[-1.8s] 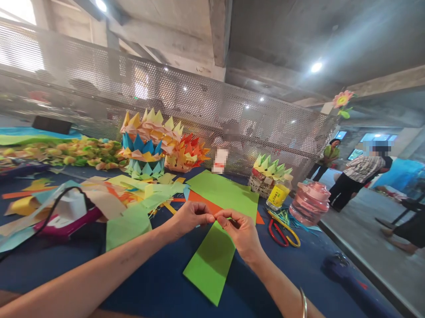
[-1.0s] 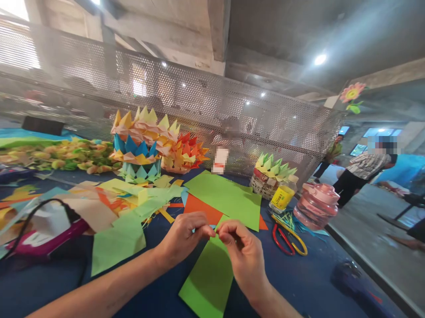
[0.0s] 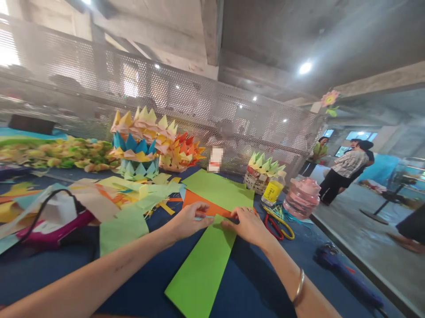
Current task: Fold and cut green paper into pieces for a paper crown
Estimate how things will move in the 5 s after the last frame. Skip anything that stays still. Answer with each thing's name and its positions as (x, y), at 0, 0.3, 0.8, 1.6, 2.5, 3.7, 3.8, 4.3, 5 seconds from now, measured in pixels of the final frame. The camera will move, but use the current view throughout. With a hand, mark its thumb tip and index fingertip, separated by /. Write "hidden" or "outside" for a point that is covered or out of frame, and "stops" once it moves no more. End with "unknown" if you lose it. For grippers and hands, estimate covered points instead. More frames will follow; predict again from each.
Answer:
red and yellow scissors: (277, 224) (277, 224) (272, 224) (229, 226) (226, 234) (226, 234) (225, 233) (223, 236) (224, 237)
folded green paper: (203, 267) (204, 262) (203, 229) (184, 186) (186, 186) (185, 186) (185, 186) (193, 189) (192, 185)
left hand: (215, 220)/(209, 209) (217, 222)/(211, 210) (213, 216)/(212, 216) (193, 186)/(193, 184) (188, 182)/(193, 181) (189, 184)/(193, 182) (190, 184)/(194, 182) (208, 206)/(211, 196) (205, 207)/(208, 196)
right hand: (224, 221)/(232, 219) (222, 218)/(228, 220) (262, 212)/(264, 211) (223, 214)/(218, 213) (238, 212)/(212, 225) (237, 212)/(213, 226) (236, 212)/(212, 226) (233, 216)/(210, 229) (234, 214)/(211, 225)

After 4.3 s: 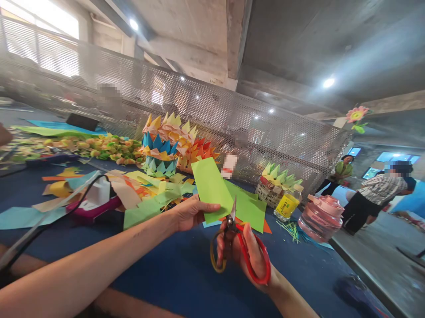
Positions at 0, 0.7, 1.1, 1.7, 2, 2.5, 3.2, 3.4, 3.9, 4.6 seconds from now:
folded green paper: (212, 189) (212, 185) (211, 185) (208, 179) (213, 185) (213, 186) (216, 192) (216, 190) (208, 201) (209, 203)
left hand: (222, 209)/(225, 200) (220, 209)/(223, 200) (221, 208)/(221, 200) (217, 206)/(218, 196) (220, 212)/(223, 204) (219, 214)/(224, 205) (223, 222)/(230, 211) (219, 216)/(226, 206) (215, 192)/(215, 189) (217, 195)/(217, 191)
right hand: (248, 220)/(223, 231) (249, 220)/(225, 227) (250, 220)/(224, 229) (254, 221)/(224, 229) (251, 220)/(223, 220) (254, 219)/(230, 241) (257, 219)/(227, 225) (256, 220)/(227, 231) (244, 229)/(217, 216) (246, 228)/(218, 216)

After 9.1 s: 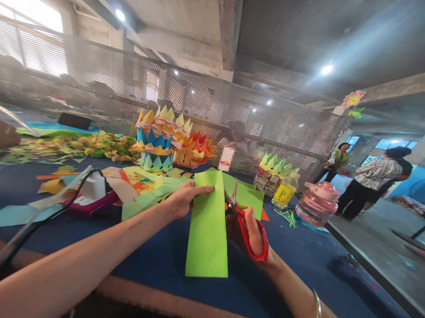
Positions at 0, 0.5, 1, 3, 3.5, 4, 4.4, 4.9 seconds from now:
folded green paper: (208, 223) (209, 235) (206, 238) (202, 252) (200, 252) (200, 252) (209, 239) (213, 218)
left hand: (216, 189)/(214, 188) (219, 196)/(221, 196) (219, 198)/(221, 196) (216, 193)/(213, 188) (216, 193)/(213, 188) (216, 194)/(213, 189) (212, 187)/(210, 181) (204, 172)/(200, 173)

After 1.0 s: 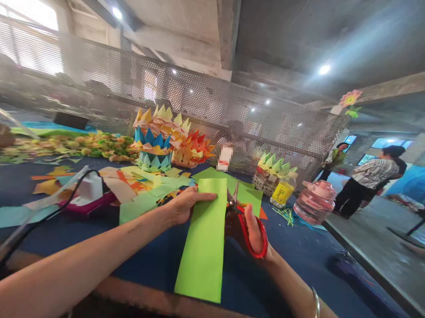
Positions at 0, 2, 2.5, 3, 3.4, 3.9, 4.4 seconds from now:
red and yellow scissors: (242, 217) (237, 221) (237, 219) (237, 218) (240, 212) (233, 217) (240, 205)
folded green paper: (205, 238) (201, 252) (199, 252) (199, 252) (208, 238) (212, 217) (221, 203)
left hand: (217, 197)/(219, 196) (215, 193)/(212, 188) (215, 192)/(212, 187) (215, 193)/(211, 188) (211, 186)/(208, 181) (202, 172)/(198, 173) (199, 170)/(193, 176)

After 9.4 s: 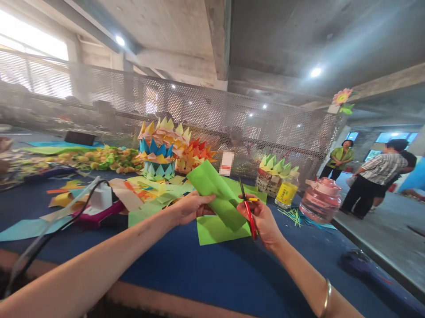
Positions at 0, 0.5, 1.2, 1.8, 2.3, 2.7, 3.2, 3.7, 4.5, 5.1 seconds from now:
red and yellow scissors: (248, 210) (251, 208) (240, 215) (248, 209) (240, 217) (244, 214) (246, 212) (239, 218) (237, 220) (236, 221)
folded green paper: (216, 194) (214, 191) (212, 195) (213, 190) (216, 192) (212, 186) (217, 185) (201, 172) (200, 171) (208, 173)
left hand: (219, 197)/(221, 196) (214, 190)/(218, 188) (215, 206)/(227, 187) (216, 189)/(216, 186) (220, 213)/(232, 188) (219, 196)/(222, 190) (224, 200)/(227, 196) (208, 184)/(211, 180) (207, 182)/(211, 179) (216, 189)/(216, 186)
right hand: (235, 211)/(240, 197) (236, 208)/(245, 197) (232, 220)/(231, 208) (239, 203)/(241, 198) (231, 214)/(227, 208) (237, 202)/(236, 204) (231, 211)/(239, 200) (243, 203)/(228, 209) (244, 204)/(225, 217) (245, 207)/(223, 215)

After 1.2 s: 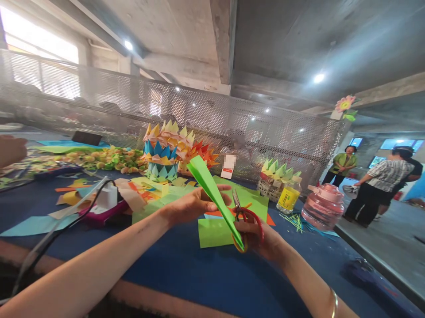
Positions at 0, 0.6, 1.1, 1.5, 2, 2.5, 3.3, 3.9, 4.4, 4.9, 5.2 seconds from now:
red and yellow scissors: (242, 219) (250, 213) (242, 221) (246, 218) (248, 216) (241, 222) (240, 224) (238, 225) (240, 225) stops
folded green paper: (215, 198) (216, 193) (219, 195) (214, 189) (220, 188) (204, 175) (204, 174) (211, 176) (209, 175) (214, 179) (215, 180)
left hand: (218, 209)/(230, 190) (219, 193)/(218, 189) (222, 217)/(235, 192) (221, 199)/(224, 193) (226, 203)/(229, 199) (210, 187)/(213, 184) (210, 185)/(214, 182) (218, 193)/(219, 189) (218, 194)/(219, 190) (221, 200)/(223, 196) (221, 201)/(224, 197)
right hand: (234, 223)/(233, 211) (241, 207)/(243, 202) (233, 218)/(229, 211) (240, 206)/(238, 207) (233, 215)/(241, 204) (246, 207)/(230, 213) (246, 209)/(227, 221) (248, 211)/(226, 218) (249, 212)/(225, 218) (249, 211)/(225, 216) (252, 210)/(228, 219)

